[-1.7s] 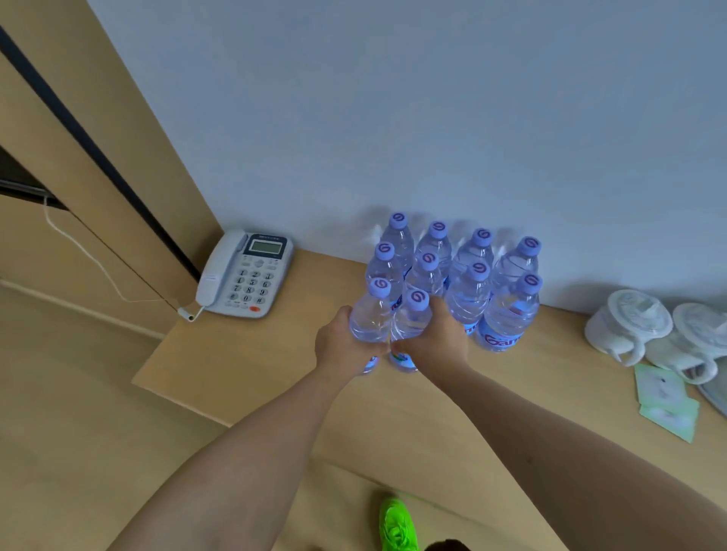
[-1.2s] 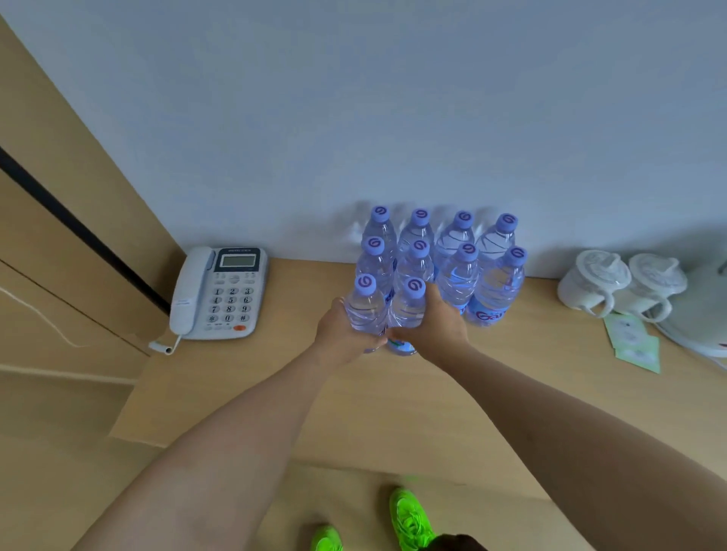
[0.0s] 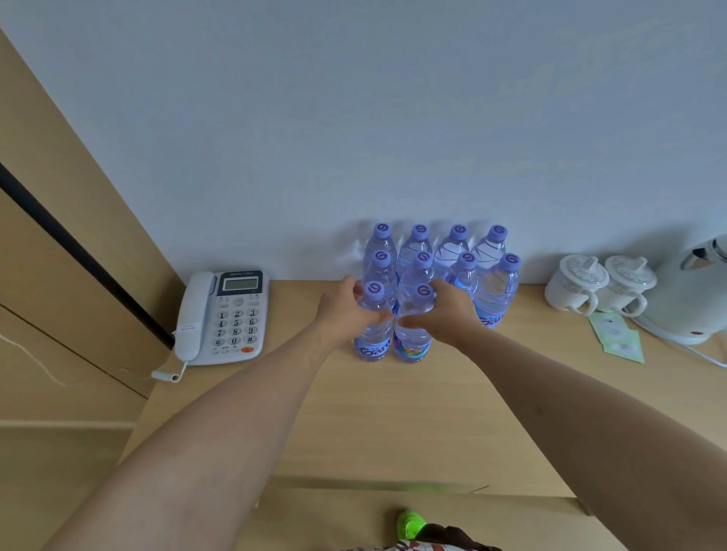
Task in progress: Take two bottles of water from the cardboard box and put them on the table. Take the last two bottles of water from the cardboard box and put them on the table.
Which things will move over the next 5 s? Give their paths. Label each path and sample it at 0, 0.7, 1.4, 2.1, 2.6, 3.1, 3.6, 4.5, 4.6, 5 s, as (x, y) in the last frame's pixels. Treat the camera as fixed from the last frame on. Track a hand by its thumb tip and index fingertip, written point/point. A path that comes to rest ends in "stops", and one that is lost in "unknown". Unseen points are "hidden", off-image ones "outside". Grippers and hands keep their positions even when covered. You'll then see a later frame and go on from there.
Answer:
left hand: (392, 314)/(364, 298) (392, 315)/(366, 298) (392, 316)/(367, 296) (545, 313)/(524, 263) outside unknown
right hand: (401, 321)/(421, 299) (405, 324)/(422, 295) (405, 326)/(423, 295) (566, 351)/(610, 305) outside unknown

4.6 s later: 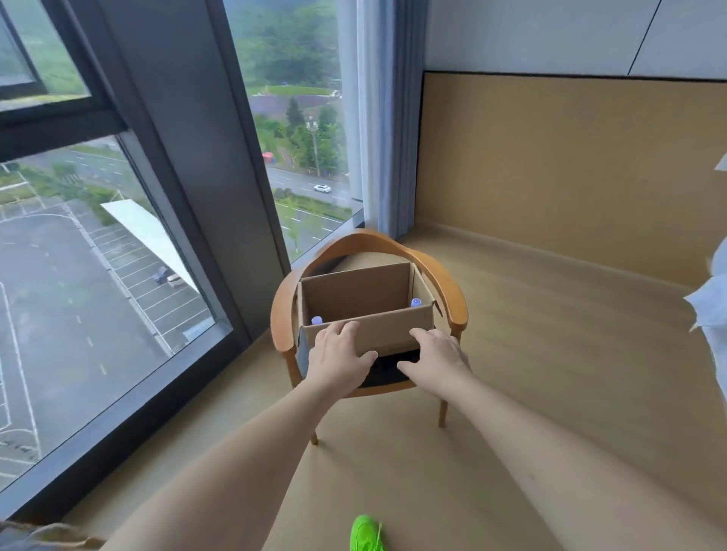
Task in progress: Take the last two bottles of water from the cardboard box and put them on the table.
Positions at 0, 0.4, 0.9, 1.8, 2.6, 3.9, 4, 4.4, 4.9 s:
clear water bottle with blue cap: (317, 322) hidden hidden (346, 336) (348, 340) outside outside hidden hidden
clear water bottle with blue cap: (417, 303) hidden hidden (390, 322) (391, 322) outside outside hidden hidden
left hand: (373, 350)/(357, 322) (355, 285)/(340, 274) (341, 306)/(331, 303) (354, 328)/(351, 322) (352, 337)/(343, 330) outside unknown
right hand: (397, 359)/(412, 329) (384, 289)/(394, 275) (392, 297)/(396, 294) (380, 325)/(381, 316) (379, 322)/(382, 319) outside outside unknown

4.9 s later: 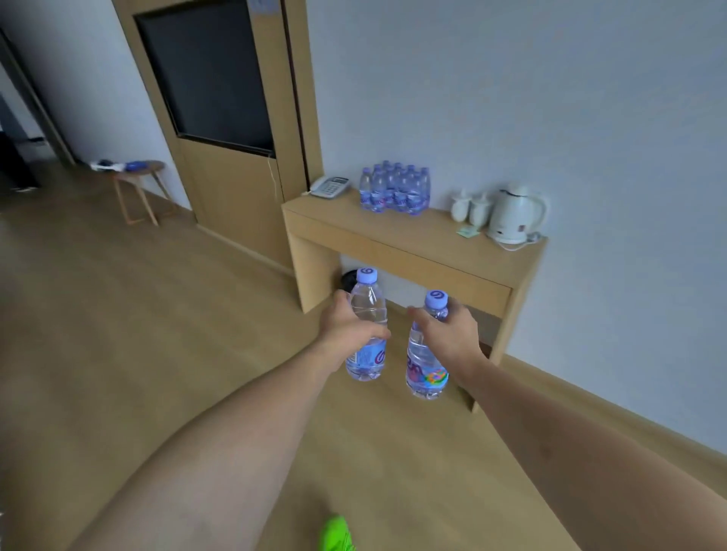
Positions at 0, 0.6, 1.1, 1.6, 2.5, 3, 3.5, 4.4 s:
clear water bottle with blue cap: (366, 325) (355, 223) (379, 201) (388, 198) (387, 188) stops
clear water bottle with blue cap: (428, 347) (389, 230) (402, 204) (403, 198) (399, 192) stops
left hand: (389, 331)/(363, 307) (369, 224)/(355, 215) (390, 203)/(377, 196) (394, 203)/(390, 194) (391, 184)/(394, 174) (387, 185)/(392, 173) stops
right hand: (413, 308)/(422, 319) (381, 209)/(387, 216) (397, 192)/(403, 194) (399, 188)/(404, 194) (392, 185)/(404, 190) (395, 188)/(404, 183) stops

